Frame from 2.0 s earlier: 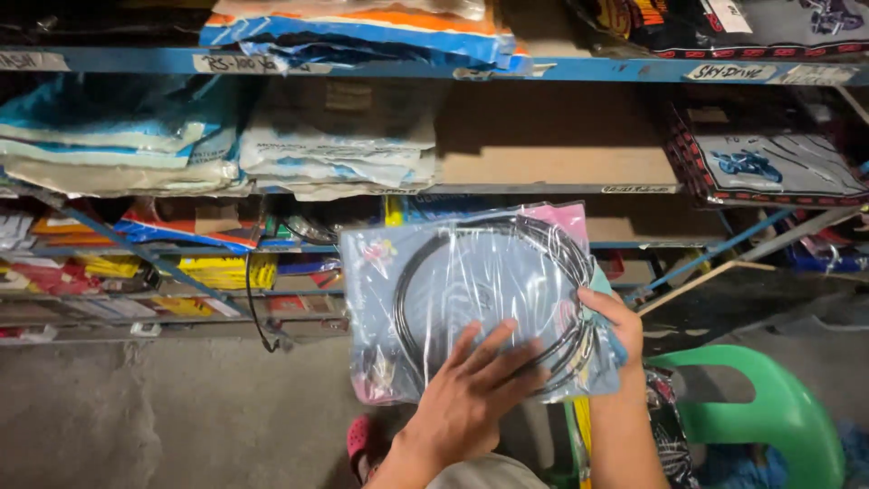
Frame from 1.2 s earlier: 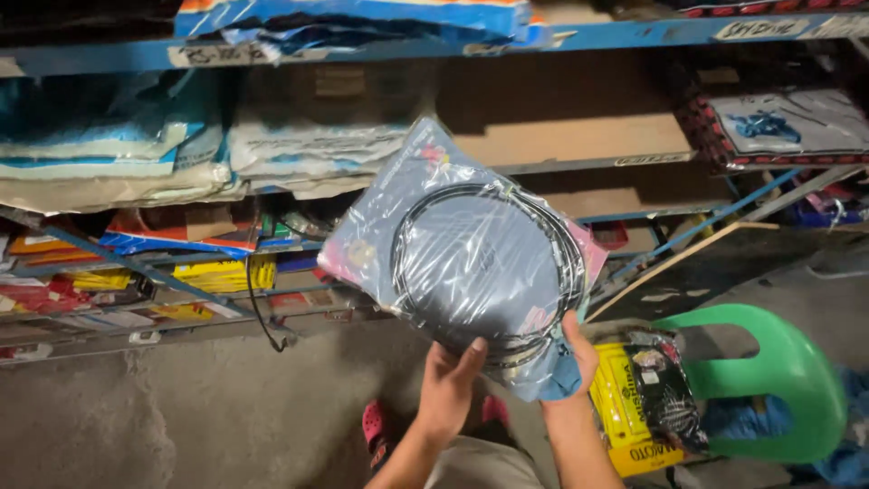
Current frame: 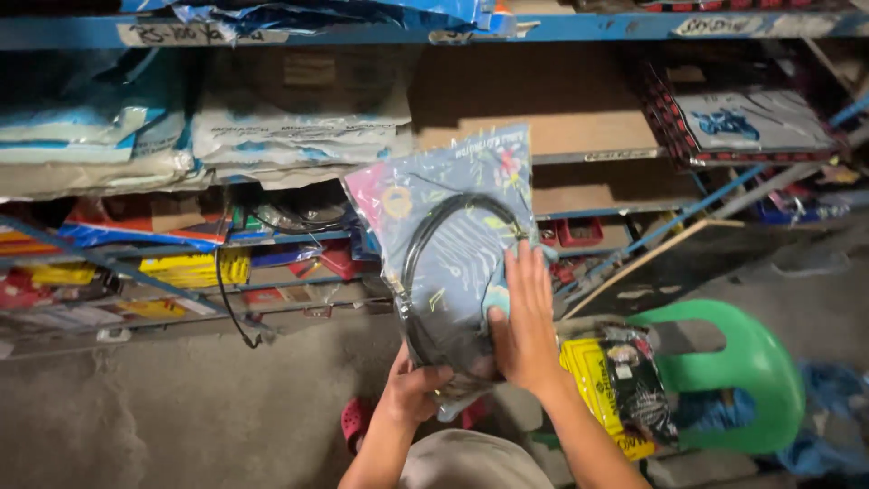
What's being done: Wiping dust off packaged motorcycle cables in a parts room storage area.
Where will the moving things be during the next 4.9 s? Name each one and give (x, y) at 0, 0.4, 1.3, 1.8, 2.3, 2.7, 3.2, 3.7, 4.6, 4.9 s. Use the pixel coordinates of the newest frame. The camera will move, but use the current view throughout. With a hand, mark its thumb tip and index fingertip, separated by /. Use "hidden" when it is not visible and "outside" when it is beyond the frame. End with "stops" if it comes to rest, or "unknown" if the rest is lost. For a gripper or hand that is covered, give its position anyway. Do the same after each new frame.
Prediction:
black GRS motorcycle cable packet: (445, 265) (413, 268) (306, 264) (538, 231) (493, 239) (432, 242) (488, 225) (622, 227) (831, 71) (817, 46)
light blue wiping cloth: (509, 283) (400, 323) (397, 234) (569, 333) (583, 289) (555, 271) (572, 390) (627, 389) (799, 209) (761, 171)
left hand: (440, 377)/(445, 321) (419, 383)/(422, 327) (362, 394)/(387, 336) (504, 346)/(539, 279) (398, 301)/(369, 275) (376, 304)/(387, 296) (423, 291)/(436, 276) (529, 322)/(547, 280) (648, 184)/(647, 152) (660, 137)/(665, 112)
right hand: (489, 318)/(504, 258) (402, 368)/(392, 296) (377, 253)/(402, 183) (554, 298)/(544, 284) (572, 259)/(553, 246) (538, 259)/(525, 247) (584, 361)/(570, 339) (647, 341)/(649, 325) (781, 185)/(842, 170) (747, 164)/(780, 131)

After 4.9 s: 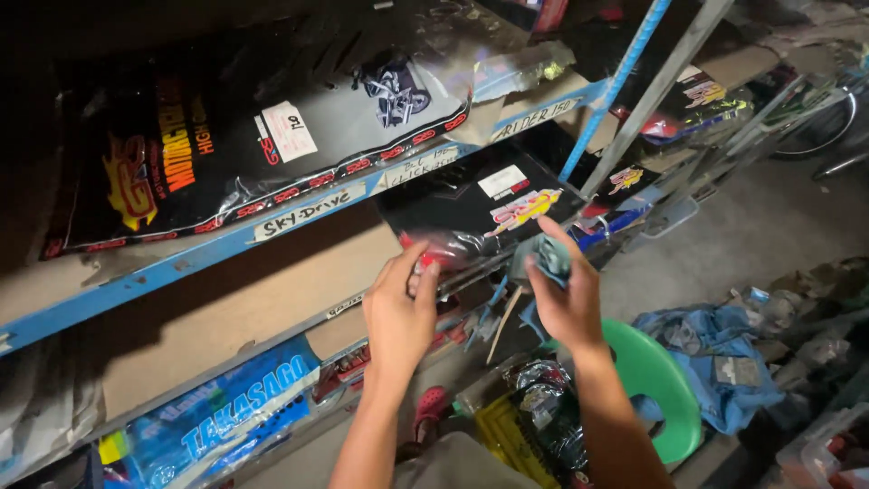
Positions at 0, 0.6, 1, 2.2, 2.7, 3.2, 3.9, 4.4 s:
black GRS motorcycle cable packet: (482, 206) (485, 195) (478, 200) hidden hidden hidden (435, 214) (435, 214)
black GRS motorcycle cable packet: (554, 414) (554, 414) (554, 414) (554, 414) (626, 426) (597, 434) outside outside
light blue wiping cloth: (540, 265) (527, 243) (516, 236) outside outside outside outside outside
left hand: (436, 268)/(430, 243) (433, 279)/(444, 241) (422, 273)/(434, 238) (560, 456)/(543, 454) (581, 445)/(578, 456) (544, 455)/(547, 445) outside outside
right hand: (526, 262)/(537, 223) (527, 251)/(522, 200) (521, 256)/(515, 195) outside outside outside outside outside

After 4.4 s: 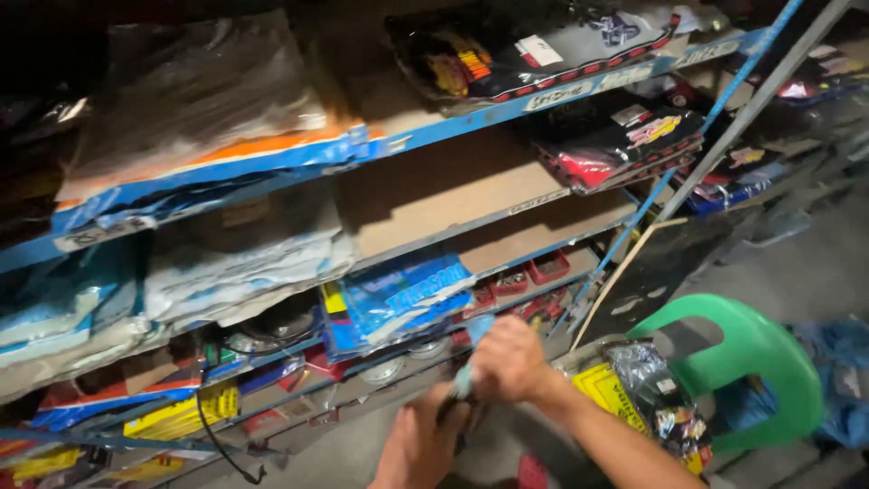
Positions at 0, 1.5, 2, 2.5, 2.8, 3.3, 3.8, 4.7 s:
black GRS motorcycle cable packet: (468, 401) (489, 395) (500, 402) (406, 405) (404, 377) (469, 376) (520, 385) (366, 444)
light blue wiping cloth: (472, 353) (506, 357) (557, 316) (437, 357) (441, 363) (531, 336) (564, 340) (373, 406)
left hand: (462, 412)/(460, 396) (507, 397)/(507, 393) (472, 431)/(466, 425) (350, 445)/(347, 428) (380, 409)/(350, 359) (487, 388)/(483, 366) (532, 382)/(497, 364) (334, 407)/(334, 439)
right hand: (476, 360)/(484, 365) (511, 386)/(525, 375) (579, 301)/(579, 320) (446, 371)/(437, 342) (455, 375)/(442, 347) (537, 380)/(524, 337) (574, 361)/(568, 333) (375, 408)/(391, 407)

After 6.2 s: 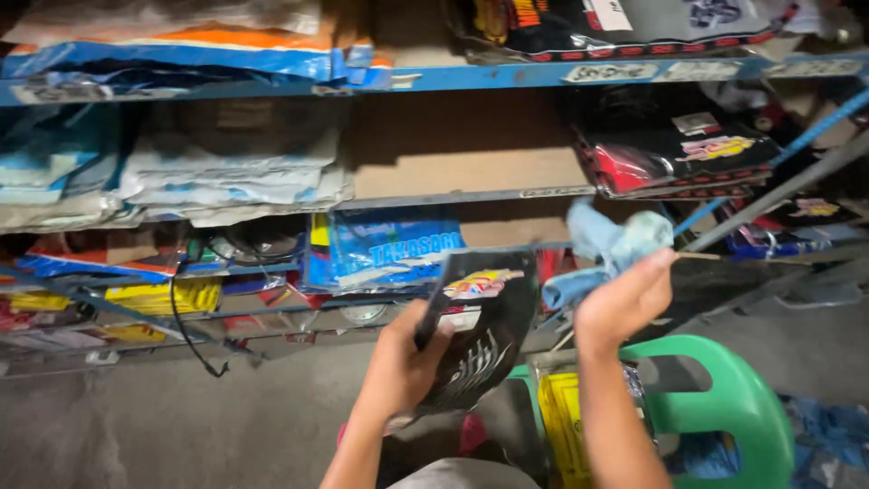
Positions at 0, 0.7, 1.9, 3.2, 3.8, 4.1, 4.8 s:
black GRS motorcycle cable packet: (472, 333) (341, 316) (425, 291) (376, 270) (363, 370) (379, 357) (320, 338)
light blue wiping cloth: (608, 251) (373, 224) (477, 281) (356, 312) (371, 279) (340, 300) (365, 261)
left hand: (448, 332)/(451, 321) (322, 365)/(336, 295) (414, 376)/(410, 301) (314, 296)/(356, 231) (339, 340)/(365, 272) (334, 336)/(361, 301) (327, 365)/(320, 263)
right hand: (650, 256)/(610, 259) (336, 269)/(353, 216) (465, 311)/(462, 268) (321, 350)/(351, 284) (358, 321)/(359, 260) (328, 361)/(318, 301) (353, 285)/(354, 233)

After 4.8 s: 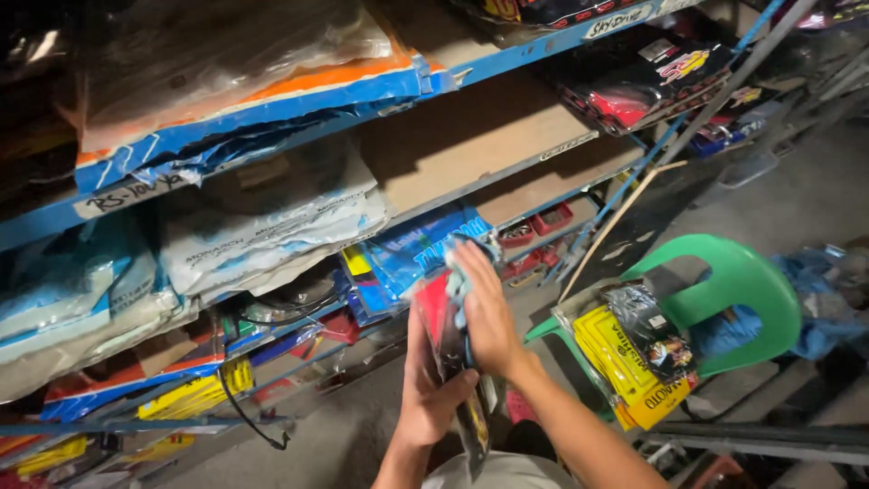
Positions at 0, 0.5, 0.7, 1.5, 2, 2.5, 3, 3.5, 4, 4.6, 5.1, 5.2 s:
black GRS motorcycle cable packet: (455, 360) (526, 326) (540, 314) (501, 301) (451, 281) (489, 277) (563, 287) (543, 251) (525, 243) (552, 277) (591, 288) (591, 285)
light blue wiping cloth: (464, 278) (530, 249) (522, 271) (531, 232) (516, 256) (549, 227) (551, 240) (553, 256) (524, 254) (576, 236) (651, 242) (657, 250)
left hand: (472, 382)/(425, 294) (532, 384)/(492, 289) (541, 375)/(495, 289) (512, 404)/(474, 315) (437, 376)/(424, 302) (481, 364)/(477, 289) (628, 373)/(609, 300) (581, 331)/(547, 270) (517, 338)/(488, 281) (538, 347)/(524, 303) (564, 326)/(554, 296) (552, 317)/(545, 296)
right hand: (462, 303)/(444, 257) (537, 258)/(515, 238) (532, 303)/(505, 273) (524, 270)/(522, 239) (501, 302)/(514, 249) (543, 253)/(557, 210) (572, 254)/(550, 240) (569, 314)/(542, 243) (531, 298)/(505, 257) (589, 258)/(573, 232) (658, 230)/(640, 243) (666, 237)/(653, 255)

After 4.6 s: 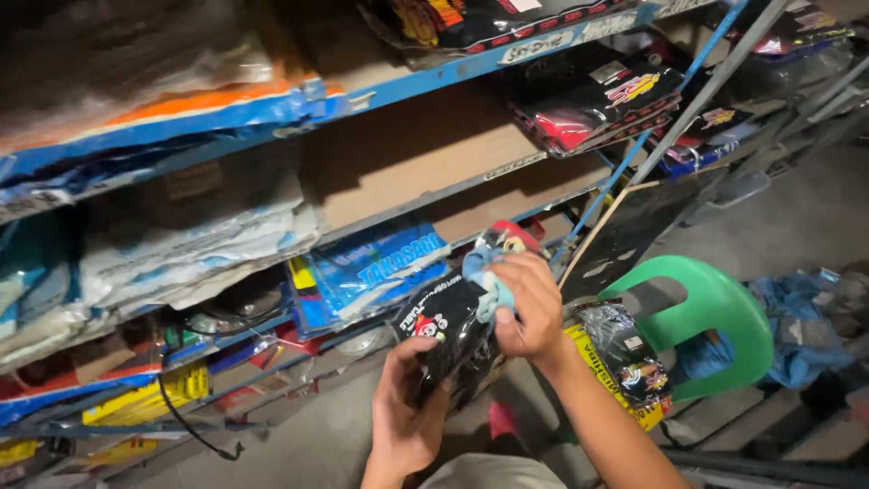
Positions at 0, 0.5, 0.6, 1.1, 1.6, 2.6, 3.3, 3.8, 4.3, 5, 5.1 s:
black GRS motorcycle cable packet: (462, 319) (507, 333) (505, 330) (409, 363) (447, 383) (473, 301) (397, 288) (433, 275) (471, 314) (358, 380) (359, 381)
light blue wiping cloth: (486, 278) (577, 288) (581, 297) (483, 322) (496, 346) (408, 306) (464, 233) (515, 240) (490, 238) (401, 338) (410, 342)
left hand: (445, 393)/(434, 345) (475, 372)/(462, 340) (461, 362)/(450, 341) (346, 347)/(338, 330) (382, 338)/(377, 321) (417, 349)/(414, 326) (355, 353)/(352, 331) (437, 322)/(407, 289) (462, 319)/(449, 309) (330, 380)/(328, 370) (331, 382)/(328, 375)
right hand: (495, 304)/(487, 273) (583, 276)/(567, 287) (589, 285)/(577, 302) (521, 318)/(494, 307) (504, 346)/(487, 333) (413, 323)/(404, 286) (472, 234)/(461, 226) (520, 231)/(510, 220) (494, 246)/(499, 215) (402, 335)/(392, 302) (404, 337)/(408, 313)

